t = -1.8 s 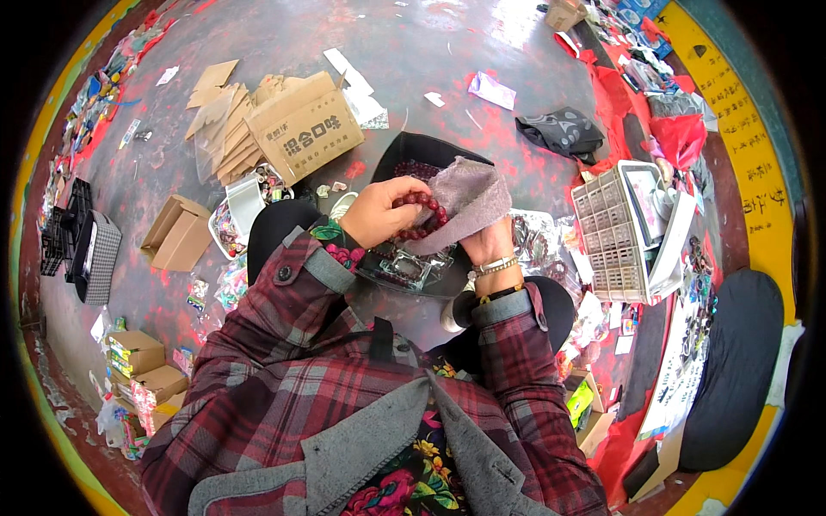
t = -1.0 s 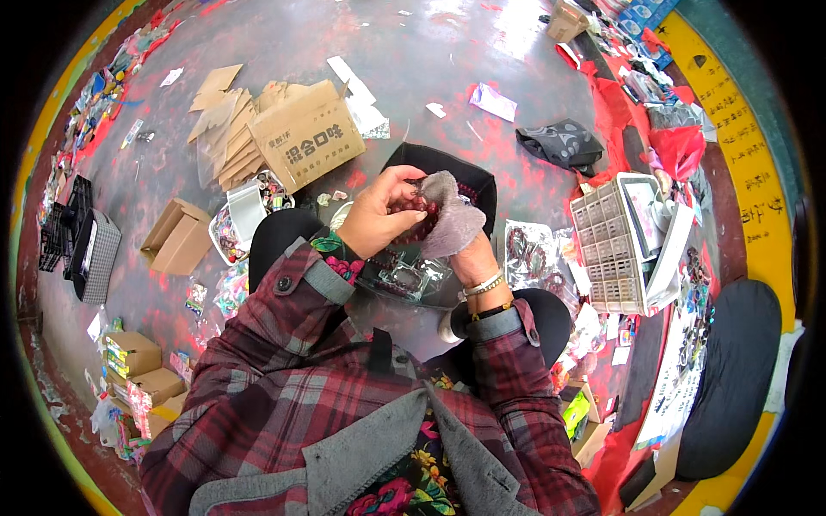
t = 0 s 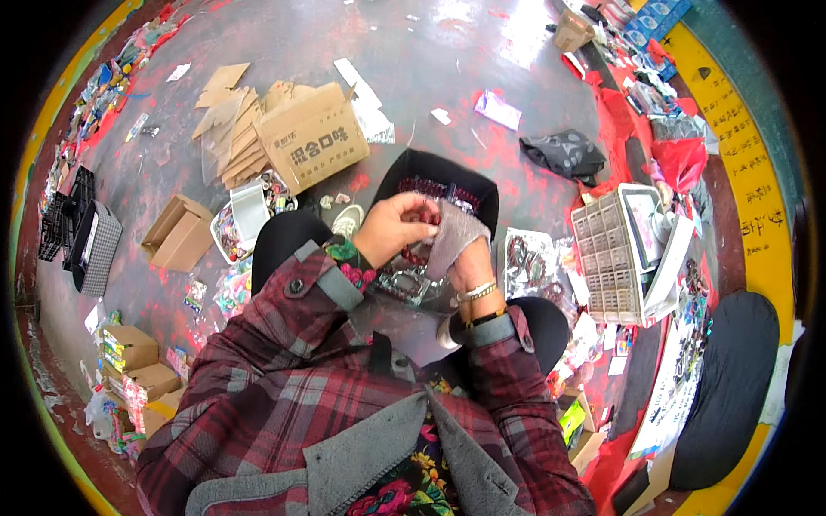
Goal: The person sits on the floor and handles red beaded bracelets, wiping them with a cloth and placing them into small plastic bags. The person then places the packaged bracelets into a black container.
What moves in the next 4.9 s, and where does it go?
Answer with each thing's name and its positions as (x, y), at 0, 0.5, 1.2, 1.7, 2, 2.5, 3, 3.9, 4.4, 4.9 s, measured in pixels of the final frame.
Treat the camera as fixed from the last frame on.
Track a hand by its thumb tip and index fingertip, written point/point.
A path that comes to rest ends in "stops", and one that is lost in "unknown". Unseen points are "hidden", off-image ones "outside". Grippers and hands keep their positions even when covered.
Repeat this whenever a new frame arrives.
left hand: (433, 229)/(437, 212) (429, 207)/(429, 202) (430, 216)/(432, 206) (432, 218)/(431, 213) (434, 227)/(430, 227) (429, 217)/(428, 215) (420, 209)/(418, 206) (421, 210)/(423, 208) (424, 218)/(427, 214) (426, 212)/(428, 215)

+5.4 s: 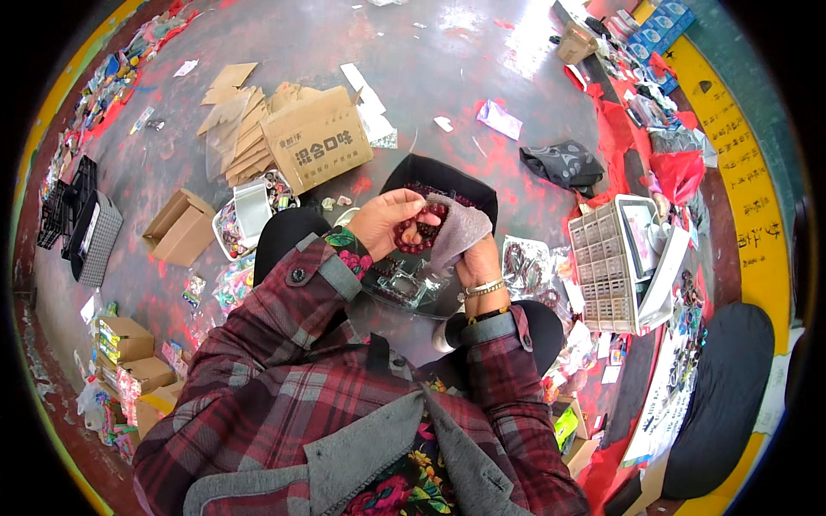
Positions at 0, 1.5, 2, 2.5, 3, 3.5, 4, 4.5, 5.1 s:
red beaded bracelet: (419, 230) (417, 245) (418, 236) (420, 236) (421, 244) (419, 239) (422, 245) (422, 248) (420, 240)
left hand: (416, 201)/(423, 204) (430, 218)/(432, 223) (419, 206)/(427, 208) (422, 208)/(427, 218) (426, 215)/(434, 232) (420, 205)/(432, 221) (427, 213)/(433, 234) (429, 219)/(437, 230) (425, 210)/(434, 222)
right hand: (460, 211)/(448, 203) (451, 220)/(443, 214) (453, 217)/(446, 210) (465, 212)/(450, 208) (461, 212)/(447, 211) (443, 220)/(435, 207) (467, 211)/(455, 207) stops

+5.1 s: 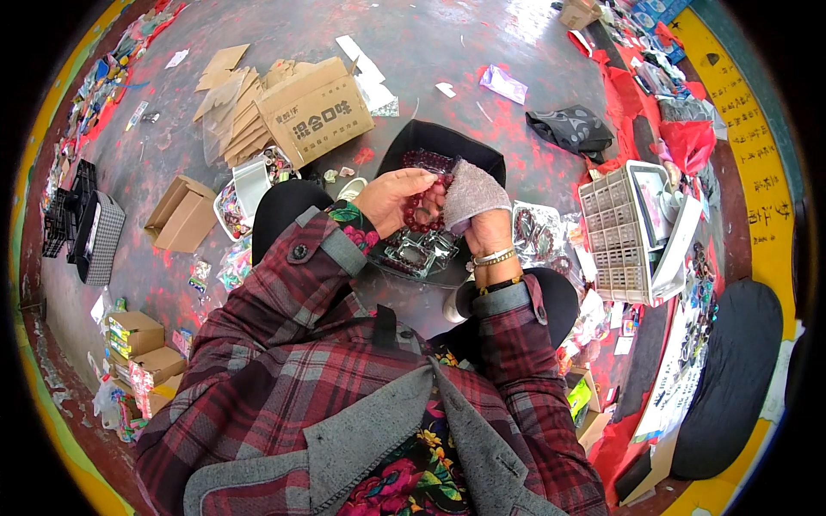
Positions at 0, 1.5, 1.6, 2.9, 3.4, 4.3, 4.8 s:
red beaded bracelet: (425, 205) (426, 198) (427, 198) (423, 201) (429, 204) (421, 190) (419, 179)
left hand: (428, 173)/(439, 186) (422, 169)/(440, 183) (423, 170)/(440, 183) (424, 166)/(424, 174) (427, 175)/(431, 174) (416, 163)/(420, 162) (406, 155)/(410, 151)
right hand: (469, 176)/(457, 172) (447, 172)/(445, 171) (449, 171)/(446, 171) (460, 171)/(442, 177) (453, 176)/(440, 180) (461, 166)/(439, 174) (466, 161)/(439, 168)

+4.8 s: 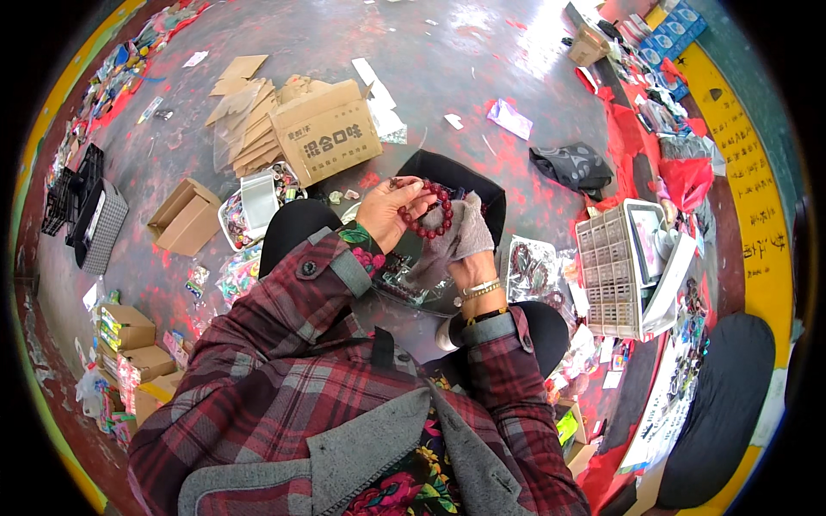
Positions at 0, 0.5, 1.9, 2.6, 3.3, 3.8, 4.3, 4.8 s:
red beaded bracelet: (425, 209) (444, 228) (425, 233) (418, 226) (450, 220) (437, 218) (438, 245) (443, 231)
mauve wiping cloth: (465, 233) (477, 231) (461, 232) (506, 223) (505, 229) (482, 233) stops
left hand: (414, 185)/(418, 182) (432, 205)/(438, 204) (437, 238)/(439, 227) (430, 233)/(438, 224) (440, 249)/(454, 228) (435, 245)/(450, 224) (438, 267)/(448, 260) (440, 239)/(447, 228)
right hand: (471, 195)/(444, 200) (461, 211)/(452, 213) (461, 203)/(439, 204) (520, 202)/(495, 196) (535, 206)/(513, 187) (499, 205)/(474, 210) (453, 233)/(446, 207) (458, 229)/(464, 211)

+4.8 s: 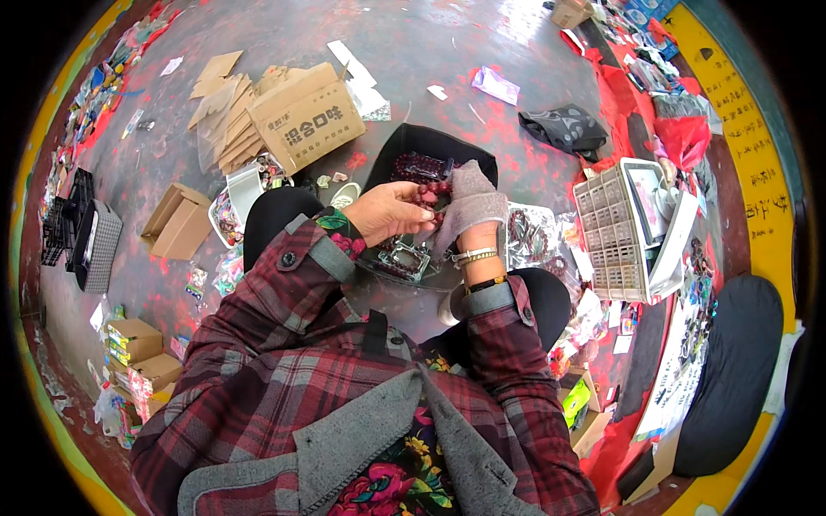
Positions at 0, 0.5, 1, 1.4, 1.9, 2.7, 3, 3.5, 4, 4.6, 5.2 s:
red beaded bracelet: (431, 204) (426, 189) hidden hidden hidden (410, 190) (412, 206) (417, 213) (424, 204) (421, 214) (419, 203)
mauve wiping cloth: (471, 205) (451, 221) (442, 200) (437, 203) (446, 208) (456, 204) (455, 207) (451, 208) (461, 208) stops
left hand: (427, 211)/(435, 200) (435, 184)/(446, 171) (426, 207)/(416, 161) (414, 185)/(427, 165) (424, 185)/(440, 172) (409, 173)/(416, 160) (419, 176)/(425, 175) (426, 178)/(433, 192) (427, 179)/(437, 190) (433, 185)/(437, 194) (417, 170)/(426, 176)
right hand: (448, 200)/(453, 181) (447, 179)/(437, 183) (423, 173)/(425, 173) (413, 181)/(428, 158) (435, 176)/(439, 159) (484, 171)/(446, 163) (477, 169)/(440, 166) (444, 182)/(428, 180) (451, 166)/(430, 167) (443, 181)/(438, 171) (448, 170)/(434, 161)

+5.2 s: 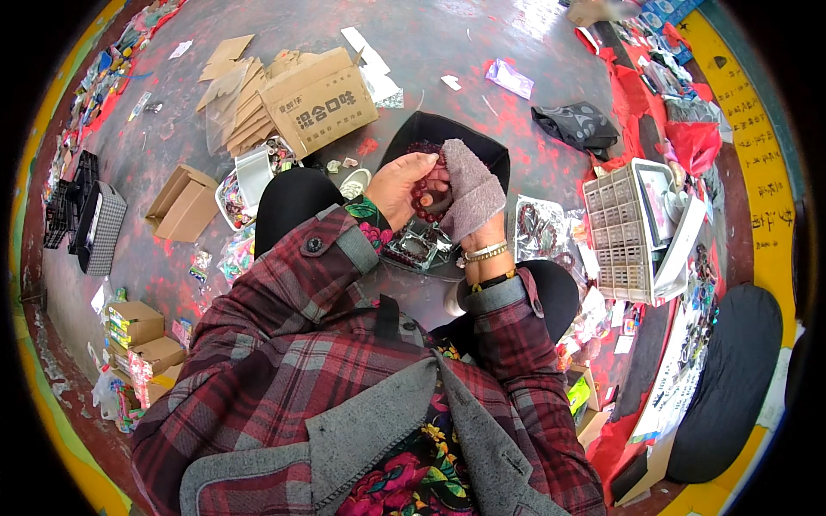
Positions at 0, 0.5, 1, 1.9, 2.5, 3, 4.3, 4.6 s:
red beaded bracelet: (431, 190) (423, 165) (408, 167) (417, 178) (435, 187) (436, 195) (457, 197) (445, 197)
mauve wiping cloth: (472, 192) (471, 194) (453, 226) (410, 272) stops
left hand: (430, 156)/(439, 163) (414, 141)/(424, 142) (391, 129)/(406, 134) (413, 146)/(429, 147) (434, 168)/(446, 164) (440, 165)/(451, 166) (261, 214)/(253, 216) (263, 211)/(259, 216)
right hand: (462, 158)/(447, 148) (451, 191)/(456, 155) (448, 248)/(433, 224) (438, 203)/(437, 189) (419, 197)/(449, 166) (420, 205)/(421, 183) (445, 196)/(442, 194) (434, 203)/(432, 198)

